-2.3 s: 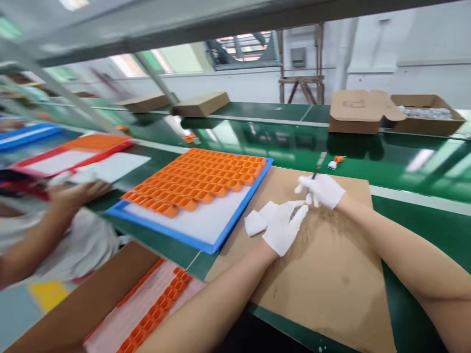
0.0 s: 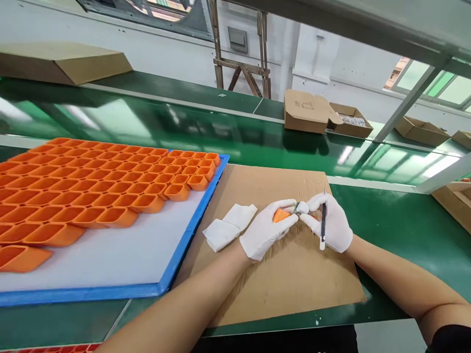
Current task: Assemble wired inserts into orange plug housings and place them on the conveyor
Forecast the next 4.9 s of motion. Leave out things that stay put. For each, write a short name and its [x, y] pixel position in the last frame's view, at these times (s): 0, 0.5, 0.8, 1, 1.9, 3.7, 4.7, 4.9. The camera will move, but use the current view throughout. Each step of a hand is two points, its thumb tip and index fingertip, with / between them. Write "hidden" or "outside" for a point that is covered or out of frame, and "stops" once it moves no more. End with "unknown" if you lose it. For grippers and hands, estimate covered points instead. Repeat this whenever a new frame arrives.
white wired insert with orange plug cap: [302, 208] [297, 209] [297, 211] [299, 208] [305, 201] [302, 203] [297, 218] [297, 219]
left hand: [300, 217]/[297, 207] [295, 206]/[292, 218] [297, 206]/[289, 222] [302, 211]/[296, 222] [289, 217]/[288, 205] [277, 218]/[285, 211] unknown
right hand: [300, 215]/[312, 210] [299, 222]/[309, 210] [297, 223]/[308, 214] [299, 215]/[310, 208] [305, 209]/[315, 201] [301, 213]/[309, 206] [304, 224]/[305, 233] [307, 224]/[302, 233]

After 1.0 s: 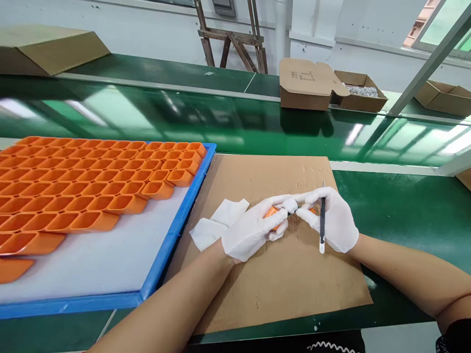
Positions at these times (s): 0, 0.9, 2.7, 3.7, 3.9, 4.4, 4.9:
black metal tweezers: [322, 221] [321, 213] [317, 217] [320, 232] [318, 231] [314, 233] [301, 247]
orange plug housing: [273, 217] [271, 206] [272, 216] hidden hidden hidden [280, 217]
white wired insert with orange plug cap: [292, 206] [299, 197] [297, 200] [291, 218] [291, 218] [292, 218] [289, 213]
left hand: [296, 209]/[291, 221] [283, 215]/[282, 200] [268, 217]/[277, 209] unknown
right hand: [295, 212]/[307, 204] [300, 207]/[313, 195] [297, 211]/[306, 201] [301, 222]/[302, 234] [304, 222]/[298, 234] [302, 217]/[294, 232] [297, 230]/[292, 238]

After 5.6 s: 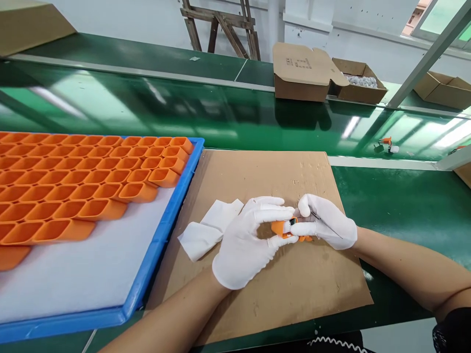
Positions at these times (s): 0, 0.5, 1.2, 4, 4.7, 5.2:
black metal tweezers: [316, 217] [325, 217] [324, 236] [337, 243] [334, 242] [332, 241]
orange plug housing: [280, 228] [281, 222] [269, 209] [281, 220] stops
white wired insert with orange plug cap: [293, 227] [293, 222] [282, 209] [291, 220] stops
left hand: [293, 231]/[291, 219] [293, 225]/[294, 211] [281, 217]/[269, 206] [293, 228]/[281, 212] stops
right hand: [289, 232]/[308, 215] [289, 221]/[309, 215] [290, 234]/[290, 233] [300, 246]/[295, 256] unknown

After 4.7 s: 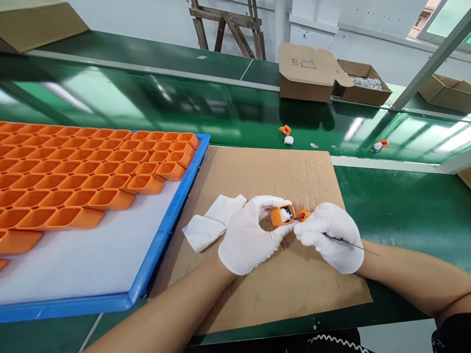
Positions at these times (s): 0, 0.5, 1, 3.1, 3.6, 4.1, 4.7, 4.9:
black metal tweezers: [335, 237] [333, 236] [323, 216] hidden [321, 153] [314, 195] [316, 203] [323, 203]
orange plug housing: [282, 216] [282, 216] [278, 225] hidden [323, 132] stops
white wired insert with orange plug cap: [293, 215] [292, 215] [282, 249] [348, 131] stops
orange plug housing: [146, 184] [146, 184] [146, 184] [196, 171] [260, 192] [274, 213] [272, 215] [275, 217]
white wired insert with orange plug cap: [380, 146] [380, 146] [380, 146] [312, 136] [301, 160] [292, 193] stops
left hand: [292, 223]/[282, 205] [292, 222]/[285, 205] [301, 226]/[289, 201] [208, 181]/[204, 198] [277, 189]/[270, 173] [286, 187]/[282, 209] [289, 192]/[283, 212] [291, 196]/[290, 213]

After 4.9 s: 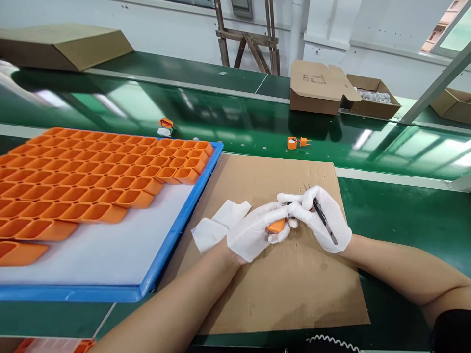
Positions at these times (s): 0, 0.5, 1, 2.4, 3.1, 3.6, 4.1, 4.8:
black metal tweezers: [322, 217] [313, 221] [319, 207] [315, 206] [318, 209] [316, 214] [314, 219] [313, 219]
orange plug housing: [276, 227] [264, 222] [267, 220] [282, 206] [274, 203] [275, 206] [277, 208] [282, 212]
white wired insert with orange plug cap: [294, 209] [282, 207] [293, 199] [297, 195] [295, 202] [294, 205] [293, 208] [299, 212]
left hand: [293, 207]/[291, 223] [281, 198]/[280, 217] [280, 191]/[283, 210] [289, 208]/[288, 193] [276, 204]/[283, 192] [280, 209]/[284, 192] [285, 209]/[286, 195] [291, 212]/[292, 201]
right hand: [291, 203]/[307, 209] [284, 218]/[299, 214] [293, 207]/[309, 200] [298, 202]/[299, 183] [294, 203]/[303, 211] unknown

